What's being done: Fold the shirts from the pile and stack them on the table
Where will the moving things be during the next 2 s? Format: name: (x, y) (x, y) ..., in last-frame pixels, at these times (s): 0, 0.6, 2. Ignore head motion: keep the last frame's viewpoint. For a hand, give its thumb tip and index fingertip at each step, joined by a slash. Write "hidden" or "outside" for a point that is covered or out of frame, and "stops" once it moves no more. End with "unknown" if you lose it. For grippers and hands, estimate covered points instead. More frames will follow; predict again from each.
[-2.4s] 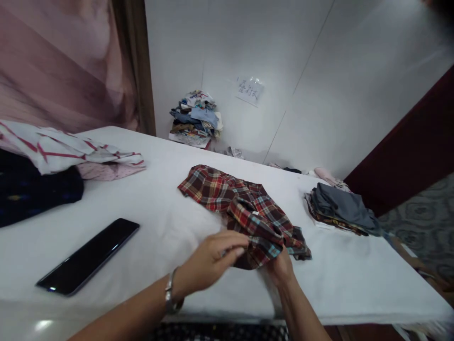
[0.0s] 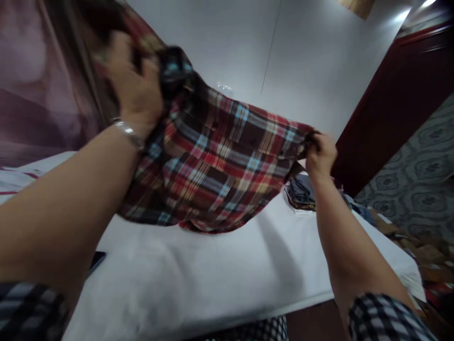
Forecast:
red and brown plaid shirt: (216, 161) (212, 187) (212, 211)
left hand: (165, 72)/(166, 74) (197, 218)/(197, 215) (161, 222)/(162, 212)
right hand: (311, 147)/(308, 139) (238, 227)/(239, 221) (276, 233)/(271, 227)

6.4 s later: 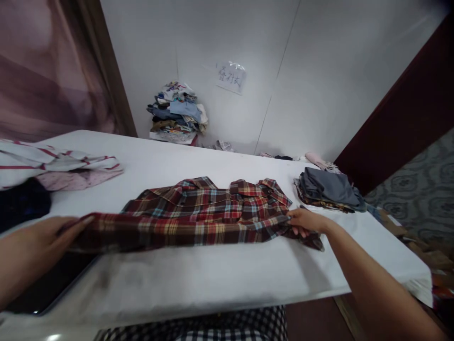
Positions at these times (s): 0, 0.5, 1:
red and brown plaid shirt: (206, 216) (223, 147) (224, 218)
right hand: (286, 221)/(289, 221) (337, 130)/(340, 129) (316, 236)/(319, 230)

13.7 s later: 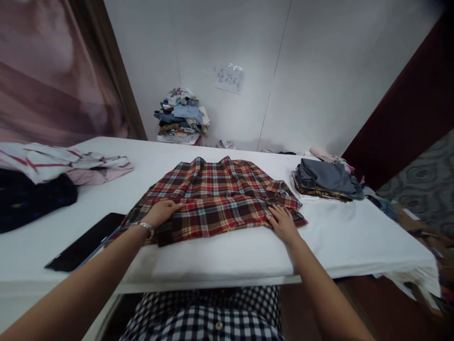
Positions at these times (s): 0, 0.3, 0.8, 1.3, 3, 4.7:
red and brown plaid shirt: (216, 199) (214, 198) (211, 200) (216, 203) (204, 201) hidden
right hand: (268, 216)/(267, 208) (270, 214)/(269, 208) (273, 216)/(273, 211) (267, 222)/(264, 212) (265, 192)/(262, 191) unknown

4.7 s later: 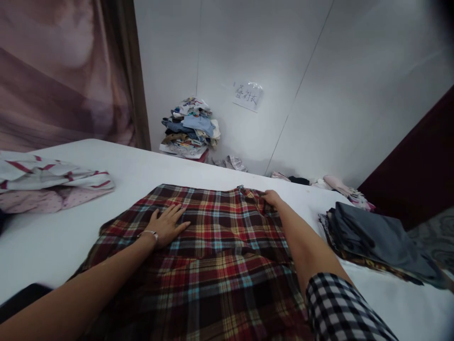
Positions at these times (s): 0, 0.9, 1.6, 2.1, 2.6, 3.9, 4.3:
red and brown plaid shirt: hidden (204, 272) (208, 267) (224, 264) (206, 267) (199, 305) hidden
left hand: (187, 222)/(185, 208) (189, 221)/(186, 208) (190, 221)/(188, 209) (185, 199)/(190, 182) (163, 195)/(167, 195) (142, 246)/(146, 245) unknown

